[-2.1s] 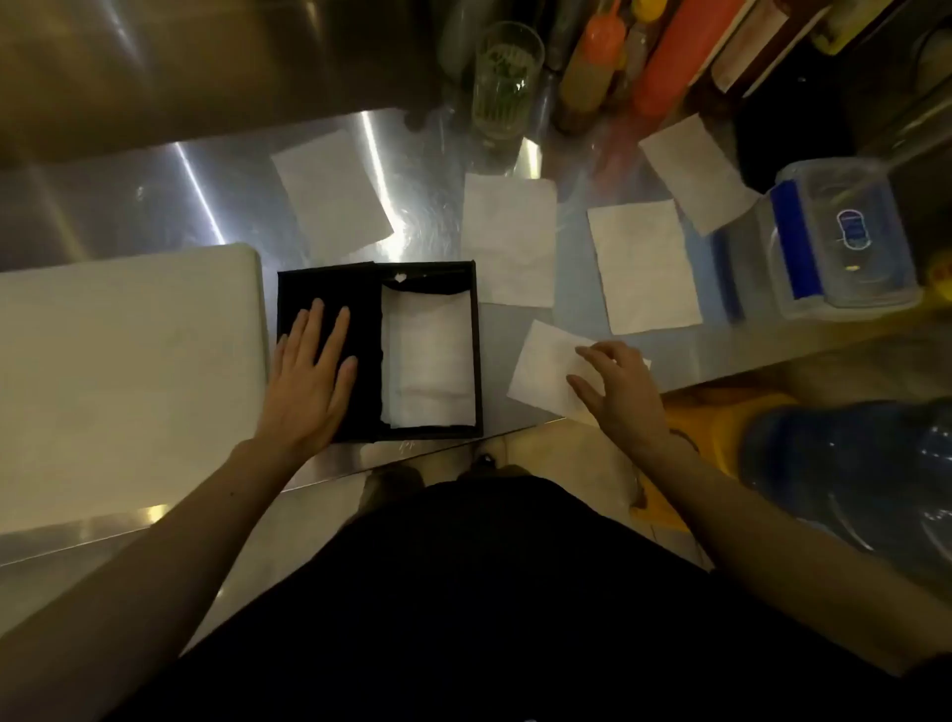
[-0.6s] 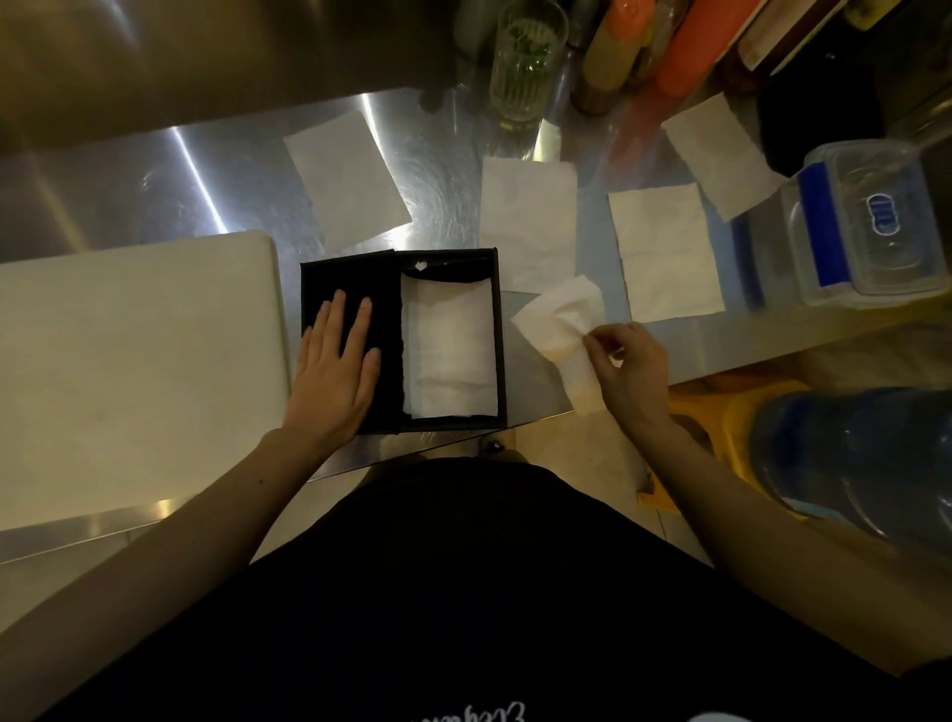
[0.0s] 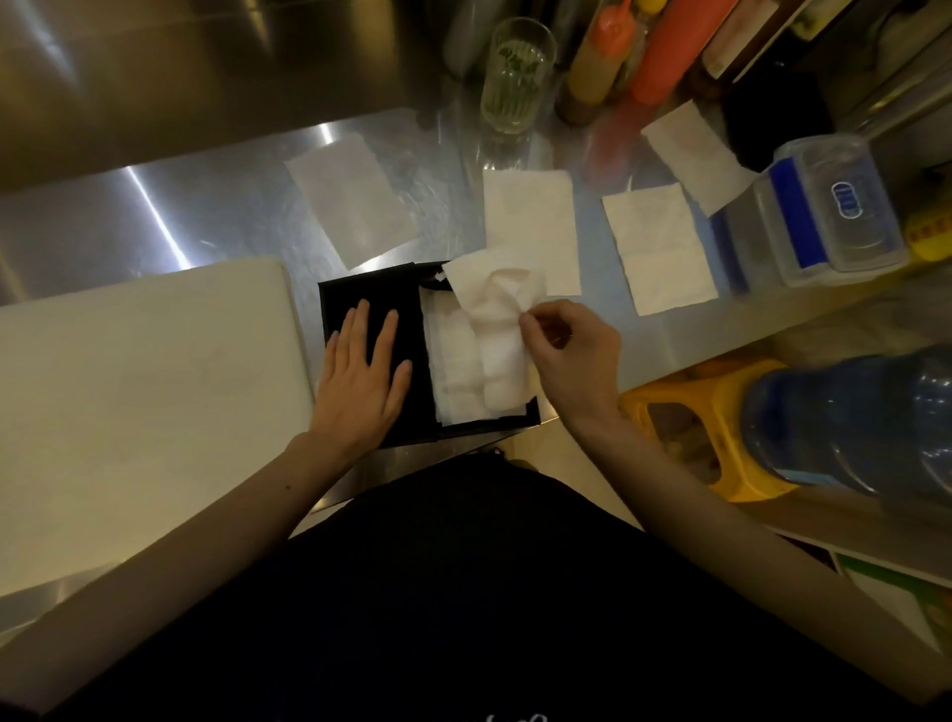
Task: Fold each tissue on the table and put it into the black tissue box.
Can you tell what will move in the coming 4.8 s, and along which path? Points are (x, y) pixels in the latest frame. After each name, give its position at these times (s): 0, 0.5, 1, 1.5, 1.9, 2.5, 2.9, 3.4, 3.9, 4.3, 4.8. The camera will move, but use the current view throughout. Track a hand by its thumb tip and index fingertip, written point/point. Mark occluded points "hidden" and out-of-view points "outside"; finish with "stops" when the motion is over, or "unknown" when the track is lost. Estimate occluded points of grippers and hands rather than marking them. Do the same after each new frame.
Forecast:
white tissue: (497, 316) (465, 343) (466, 342) (469, 337) (468, 337) (470, 355) stops
white tissue: (659, 249) (659, 249) (659, 249) (659, 249) (659, 249) (659, 249) (659, 249) (659, 242) (662, 246) (658, 251) (635, 248)
right hand: (525, 318)/(523, 321) (482, 341)/(481, 350) (453, 350)/(457, 318) (433, 374)/(440, 320) (441, 367)/(451, 314) (546, 322)/(563, 282) (629, 269)/(646, 249) (655, 243)/(672, 238) (667, 248)/(675, 252) (671, 253)/(668, 261) (647, 245)/(648, 249)

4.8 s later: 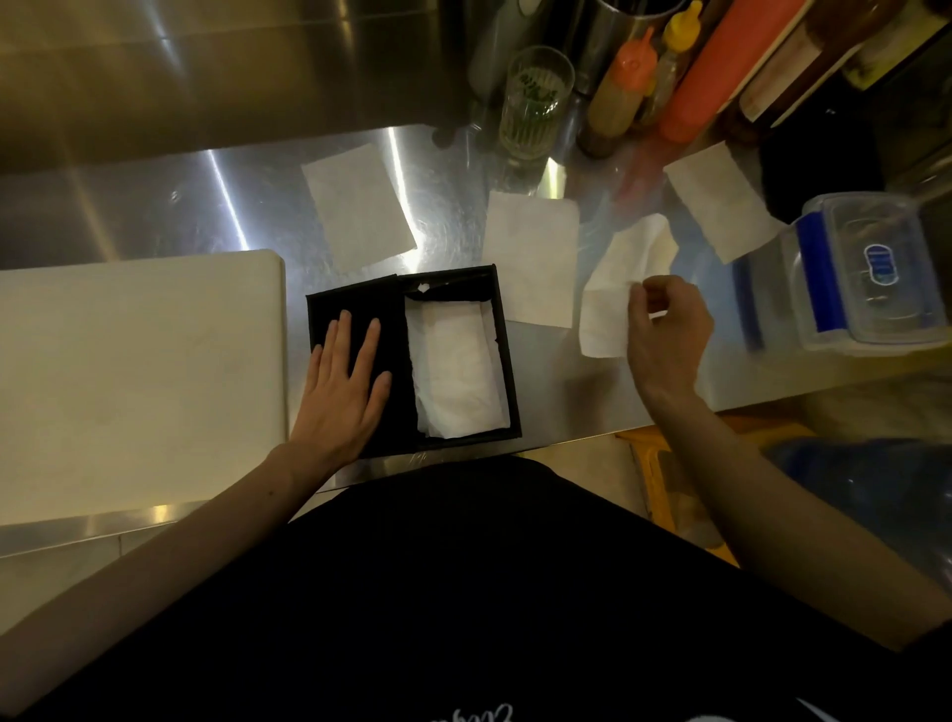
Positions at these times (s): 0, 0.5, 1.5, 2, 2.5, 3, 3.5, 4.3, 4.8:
white tissue: (623, 287) (466, 326) (451, 351) (453, 345) (459, 366) stops
right hand: (633, 286)/(637, 290) (493, 324)/(498, 328) (424, 374)/(429, 321) (419, 389)/(428, 330) (468, 306)/(474, 270) (523, 261)/(541, 259) (522, 249)/(540, 253) (537, 250)/(539, 260) (545, 232)/(548, 241)

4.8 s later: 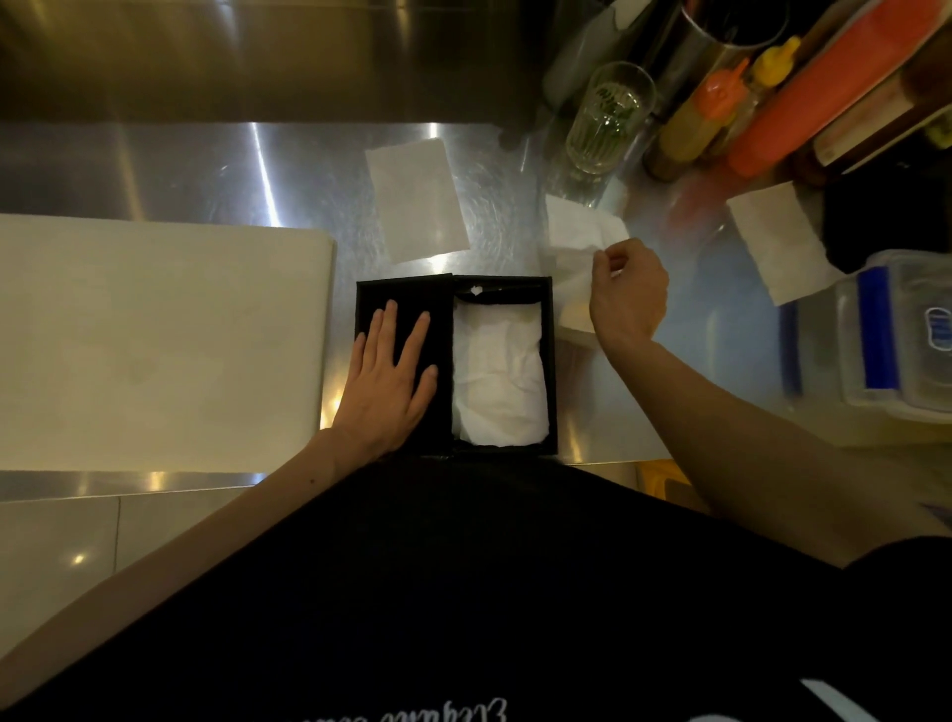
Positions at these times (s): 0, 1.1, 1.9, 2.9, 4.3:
white tissue: (585, 256) (504, 346) (496, 349) (486, 361) (583, 339)
black tissue box: (454, 366) (454, 366) (454, 366) (453, 365) (548, 334)
left hand: (429, 367)/(420, 316) (429, 366)/(419, 315) (429, 368)/(418, 317) (430, 367)/(419, 316) (539, 330)/(517, 288)
right hand: (608, 251)/(608, 261) (495, 360)/(511, 353) (473, 361)/(487, 321) (468, 355)/(486, 305) (782, 247)/(800, 233)

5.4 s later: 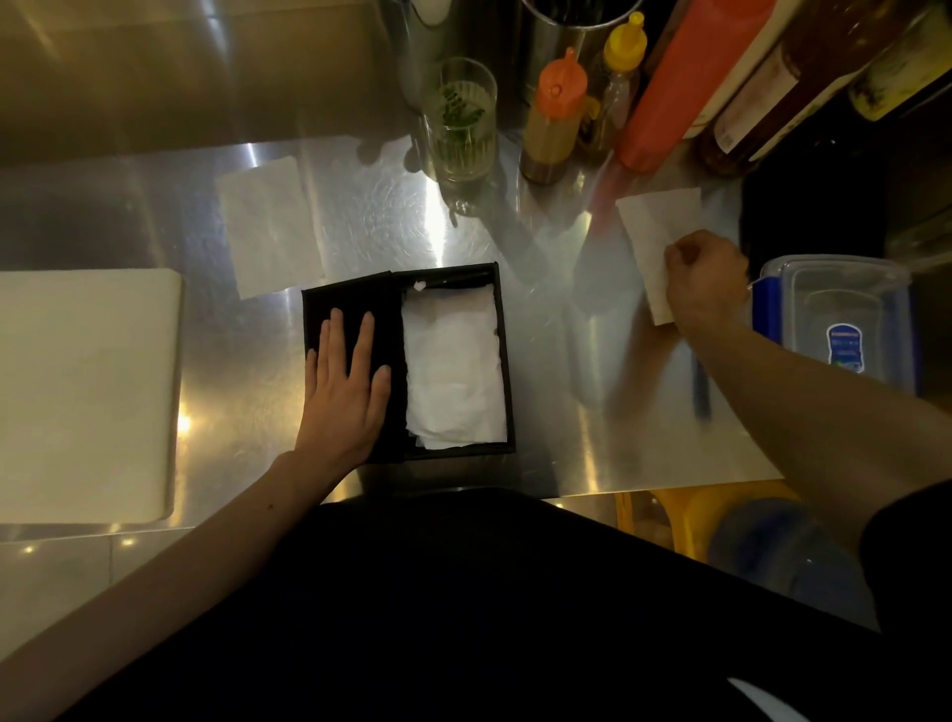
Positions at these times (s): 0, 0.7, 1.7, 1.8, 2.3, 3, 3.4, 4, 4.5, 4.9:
white tissue: (665, 249) (597, 266) (422, 373) (420, 373) (432, 358) (436, 353) (426, 363) (407, 393) stops
left hand: (379, 367)/(364, 319) (381, 366)/(365, 318) (382, 369)/(364, 316) (383, 369)/(365, 316) (381, 371)/(364, 315) (377, 373)/(362, 317) (361, 382)/(350, 325) (265, 398)/(251, 353) stops
right hand: (676, 247)/(674, 253) (613, 267)/(609, 269) (441, 372)/(466, 350) (438, 371)/(460, 347) (424, 392)/(429, 336) (422, 393)/(430, 336) (428, 383)/(431, 336) (321, 315)/(326, 278) (267, 250)/(283, 219) (260, 230)/(285, 216)

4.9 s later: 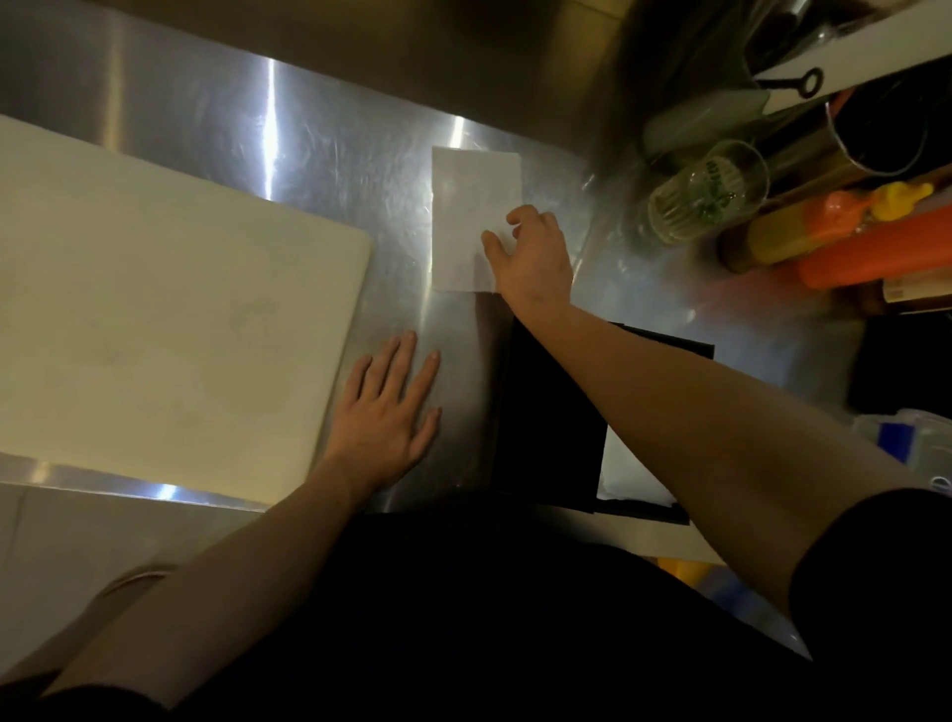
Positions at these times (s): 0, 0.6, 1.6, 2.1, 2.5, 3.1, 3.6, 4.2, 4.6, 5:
white tissue: (476, 219) (474, 219) (553, 284) (675, 392) (638, 417) (634, 412) (625, 400) (621, 398) (619, 415) (619, 415)
left hand: (433, 405)/(426, 354) (432, 402)/(424, 351) (432, 406)/(427, 353) (549, 390)/(549, 335) (573, 418)/(576, 362) (581, 425)/(587, 368) (582, 427)/(589, 369) (585, 432)/(589, 371) (578, 427)/(585, 372) (556, 440)/(550, 381)
right hand: (488, 230)/(507, 220) (479, 215)/(491, 221) (607, 255)/(601, 258) (732, 395)/(724, 396) (656, 429)/(666, 412) (624, 422)/(651, 374) (589, 436)/(616, 383) (595, 441)/(619, 385) (625, 425)/(641, 378) (636, 405)/(649, 350)

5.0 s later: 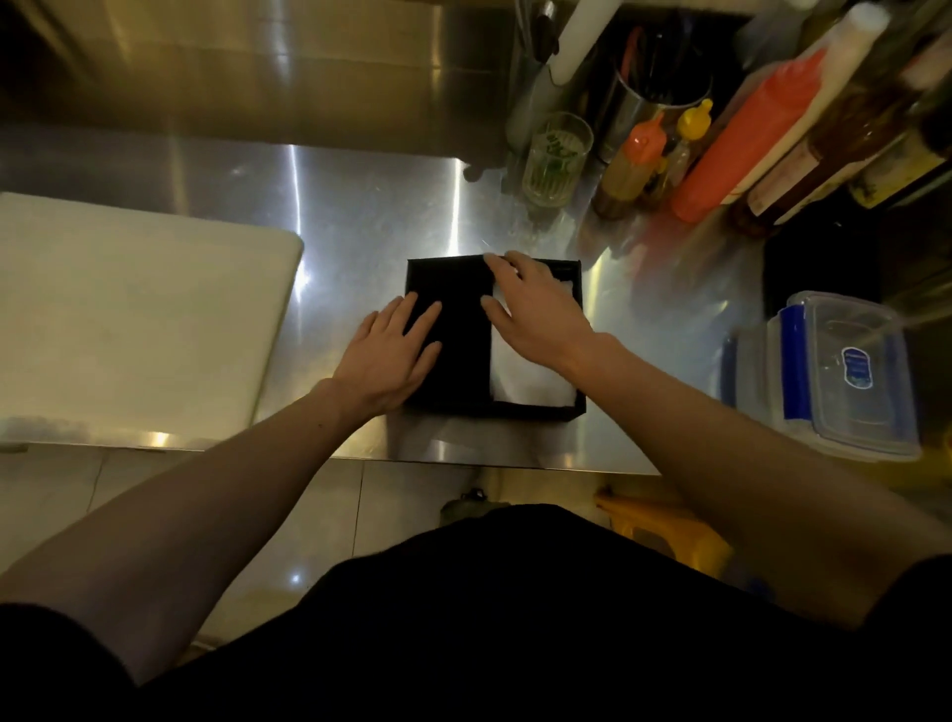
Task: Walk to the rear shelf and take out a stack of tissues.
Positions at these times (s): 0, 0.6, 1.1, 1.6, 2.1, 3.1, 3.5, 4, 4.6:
left hand: (434, 342)/(430, 303) outside outside unknown
right hand: (487, 294)/(491, 252) (65, 384)/(37, 325) outside unknown

